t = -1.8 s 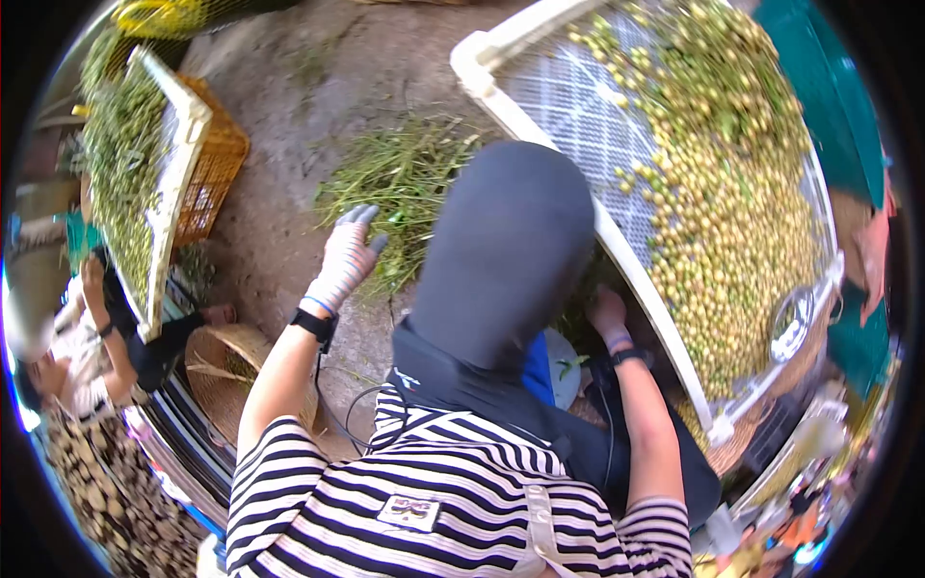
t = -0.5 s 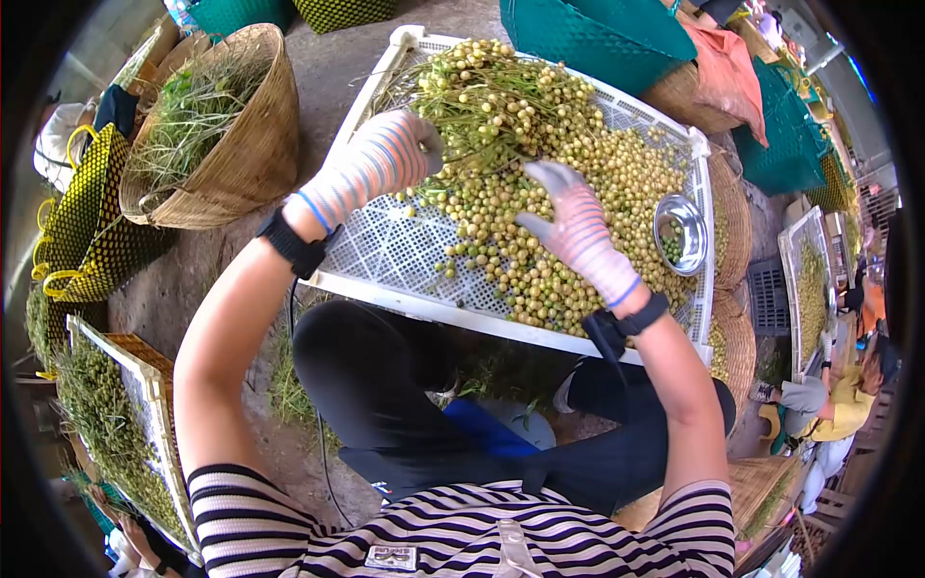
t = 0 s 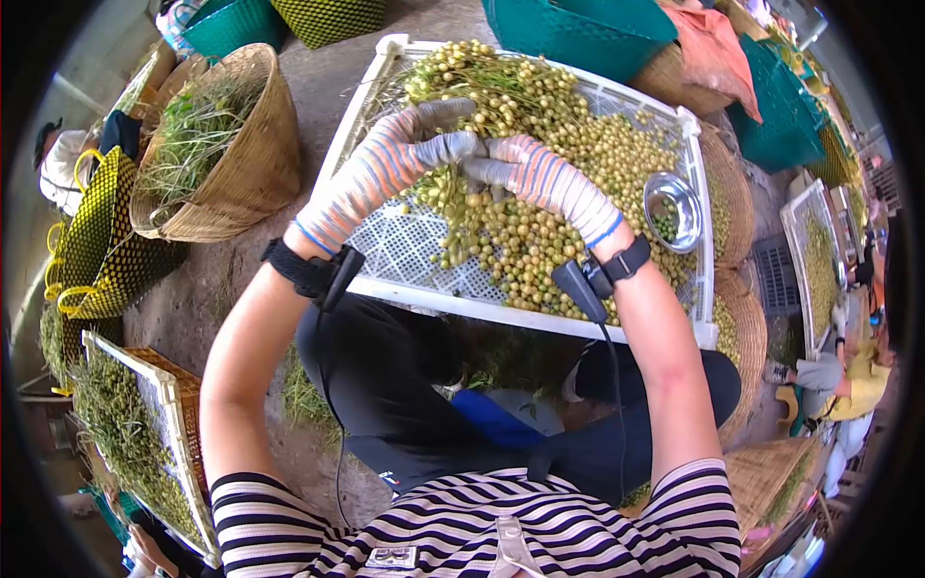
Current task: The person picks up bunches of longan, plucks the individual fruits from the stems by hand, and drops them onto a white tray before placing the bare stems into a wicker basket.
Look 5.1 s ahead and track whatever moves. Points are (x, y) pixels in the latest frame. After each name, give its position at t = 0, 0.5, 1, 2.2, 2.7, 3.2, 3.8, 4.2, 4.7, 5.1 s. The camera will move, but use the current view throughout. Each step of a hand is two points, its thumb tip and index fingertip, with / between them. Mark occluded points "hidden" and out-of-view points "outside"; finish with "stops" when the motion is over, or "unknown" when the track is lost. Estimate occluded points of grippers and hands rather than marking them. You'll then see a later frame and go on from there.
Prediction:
leafy longan bunch: (451, 171) (484, 170) (506, 176) (497, 184) (496, 179) (510, 173) (519, 158) (514, 172) (510, 160) (509, 160)
left hand: (473, 147)/(474, 118) (480, 122)/(489, 136) (498, 124)/(504, 136) (528, 177)/(525, 180) (524, 163)/(521, 166) (537, 158)/(535, 159) (522, 129)/(524, 131) (535, 148)/(537, 155) (515, 136)/(520, 143) (514, 133)/(521, 141)
right hand: (468, 172)/(466, 179) (531, 208)/(531, 202) (559, 225)/(551, 181) (514, 214)/(513, 195) (510, 199)/(512, 185) (533, 202)/(542, 200) (561, 192)/(566, 185) (522, 202)/(517, 184) (574, 177)/(560, 185) (538, 202)/(534, 186)

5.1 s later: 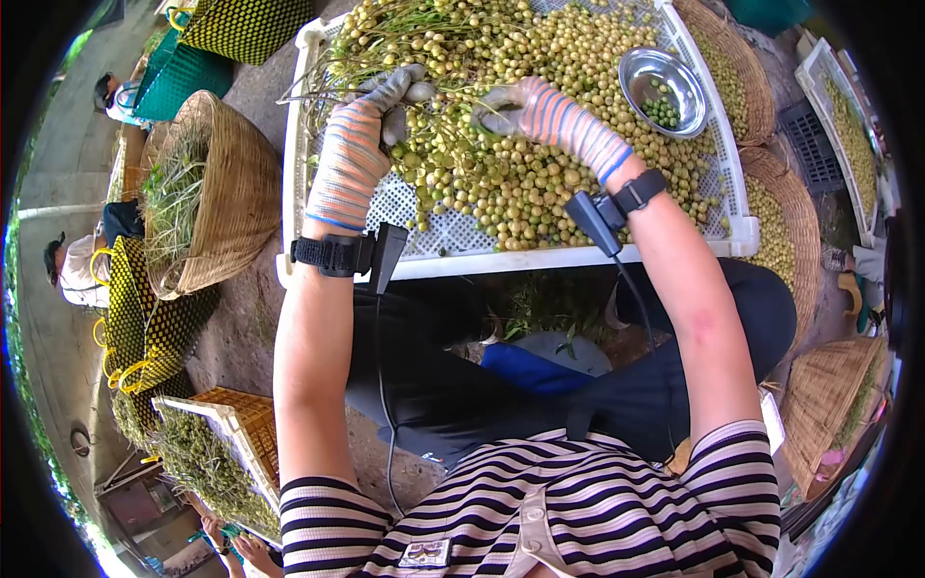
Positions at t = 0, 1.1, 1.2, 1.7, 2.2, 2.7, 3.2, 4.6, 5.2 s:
leafy longan bunch: (422, 101) (384, 97) (390, 96) (398, 87) (400, 88) (402, 76) (404, 78) (359, 94) (343, 103)
left hand: (401, 75)/(418, 78) (412, 92)/(417, 96) (415, 90)/(420, 98) (414, 78)/(423, 84) (417, 73)/(426, 76) (416, 67)/(424, 72) (418, 63)/(429, 68) (346, 75)/(356, 78) (348, 134)/(345, 122)
right hand: (482, 132)/(476, 115) (456, 137)/(460, 127) (465, 142)/(470, 134) (450, 142)/(463, 115) (479, 136)/(485, 131) (452, 108)/(456, 110) (455, 105)/(450, 102) (475, 144)/(485, 130) (409, 110)/(416, 113)

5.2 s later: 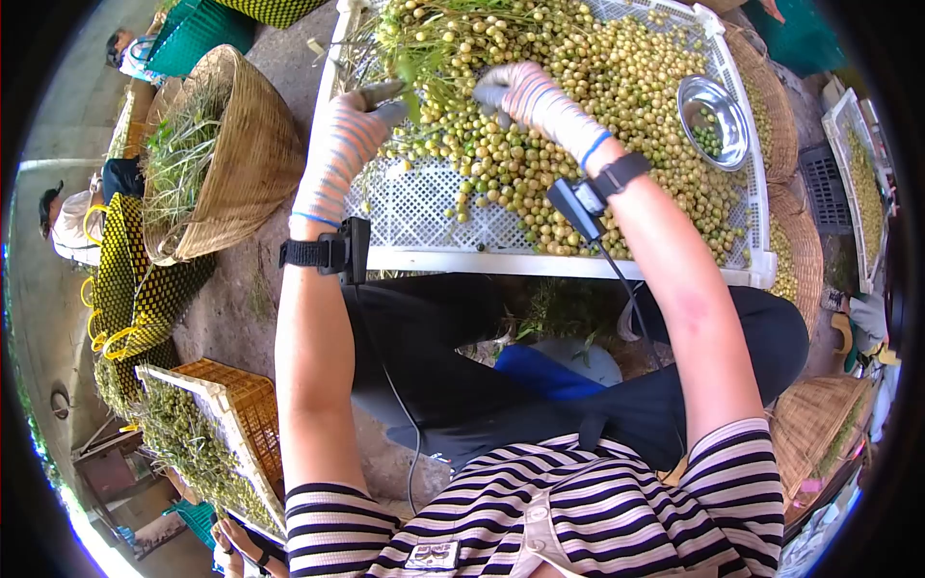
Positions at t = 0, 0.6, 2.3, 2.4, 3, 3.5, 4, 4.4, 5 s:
leafy longan bunch: (405, 72) (433, 74) (434, 69) (440, 76) (409, 80) (408, 68) (192, 163) hidden hidden
left hand: (407, 107)/(402, 93) (417, 48)/(437, 58) (398, 63)/(405, 65) (412, 72)/(421, 67) (376, 56)/(392, 63) (375, 55)/(383, 54) (179, 154)/(180, 138) (331, 348)/(324, 331) (462, 123)/(464, 125)
right hand: (473, 93)/(477, 98) (454, 133)/(450, 89) (514, 122)/(486, 69) (490, 140)/(484, 122) (534, 125)/(542, 134) (489, 137)/(506, 122) (587, 114)/(573, 84) (561, 129)/(564, 137) (468, 182)/(460, 184)

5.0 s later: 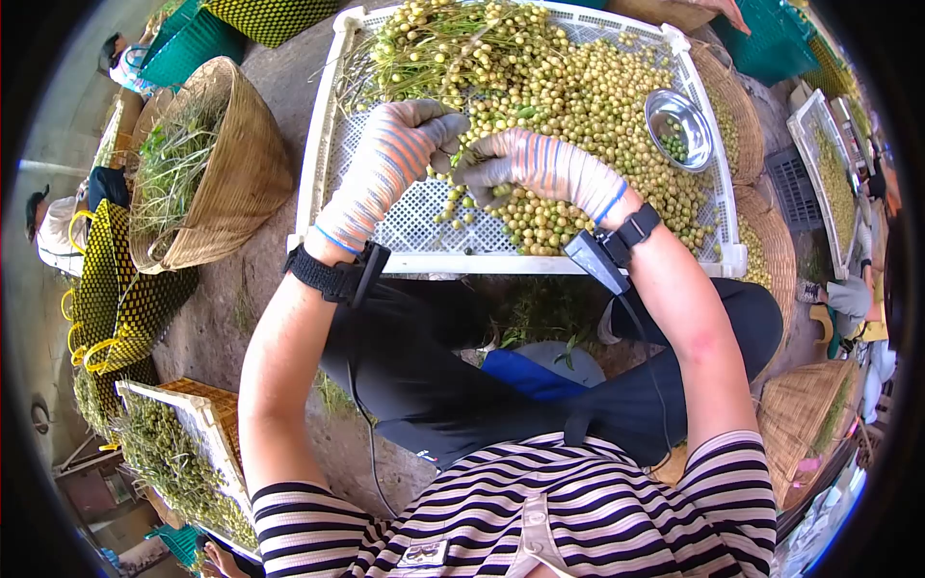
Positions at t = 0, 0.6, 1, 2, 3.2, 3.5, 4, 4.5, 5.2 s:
small longan sprig: (457, 171) (369, 145) (419, 153) (454, 149) (235, 309) hidden hidden hidden hidden
long-stemmed longan bunch: hidden hidden hidden hidden hidden hidden (462, 79) (456, 105) (510, 99)
left hand: (461, 126)/(461, 130) (373, 131)/(375, 131) (407, 177)/(412, 170) (447, 144)/(442, 158) (247, 311)/(252, 311) (359, 405)/(359, 391) (279, 262)/(260, 226) (411, 164)/(418, 160) (512, 104)/(486, 76)
right hand: (466, 178)/(456, 183) (521, 149)/(513, 138) (471, 141)/(466, 134) (453, 126)/(457, 139) (502, 38)/outside (494, 35)/(460, 4) (476, 109)/(449, 83) (509, 98)/(481, 78) (496, 109)/(501, 98)

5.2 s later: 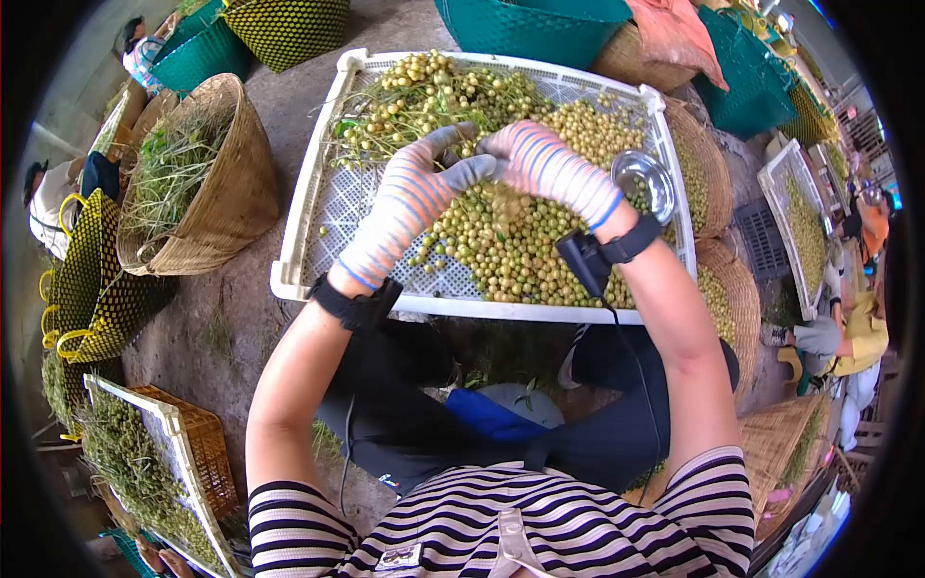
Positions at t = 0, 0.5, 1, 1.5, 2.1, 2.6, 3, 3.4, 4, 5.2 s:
long-stemmed longan bunch: (484, 159) (455, 165) (466, 179) (469, 175) (446, 146) (440, 150) (432, 153) (416, 150) (271, 169) (434, 165)
left hand: (484, 165)/(466, 138) (460, 151)/(463, 146) (477, 159)/(482, 166) (472, 149)/(479, 159) (457, 132)/(468, 142) (452, 136)/(462, 142) (437, 134)/(449, 140) (410, 125)/(426, 130) (271, 145)/(287, 148) (460, 152)/(459, 168)
right hand: (472, 168)/(478, 157) (470, 200)/(476, 196) (477, 201)/(475, 189) (491, 199)/(504, 195) (472, 209)/(470, 179) (495, 194)/(501, 181) (517, 194)/(526, 184) (495, 198)/(492, 162) (481, 169)/(481, 155) (452, 197)/(443, 166)

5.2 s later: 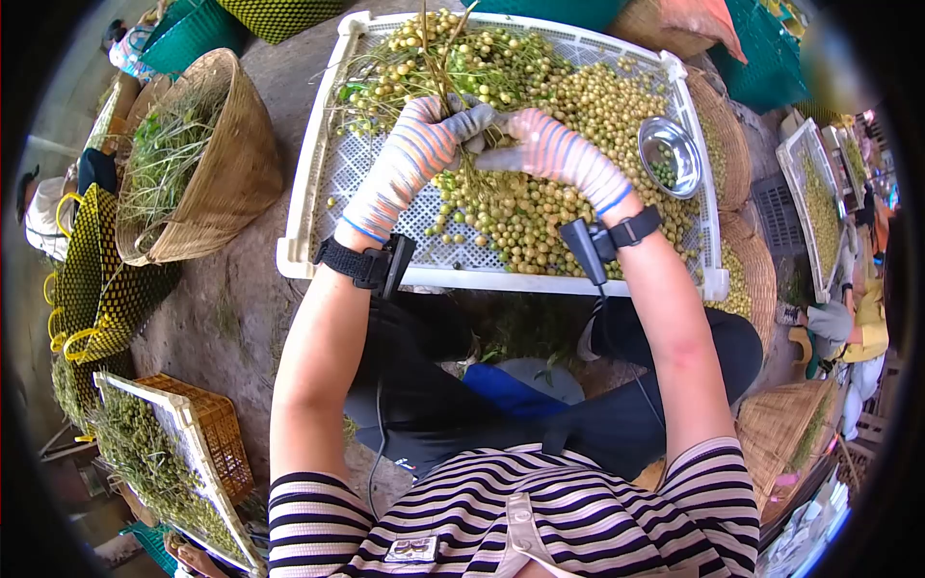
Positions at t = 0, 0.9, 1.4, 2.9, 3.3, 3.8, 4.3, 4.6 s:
long-stemmed longan bunch: (457, 127) (475, 130) (480, 133) (474, 136) (477, 129) (420, 118) (461, 137) (464, 118)
left hand: (488, 112)/(487, 130) (500, 127)/(502, 131) (490, 119)/(494, 121) (476, 118)/(484, 123) (480, 113)/(490, 120) (396, 90)/(411, 104) (497, 135)/(478, 157) (501, 120)/(497, 128)
right hand: (477, 162)/(464, 128) (529, 164)/(541, 152) (544, 169)/(562, 163) (550, 172)/(570, 167) (557, 170)/(553, 139) (557, 154)/(564, 140) (520, 152)/(522, 141) (509, 169)/(507, 156)

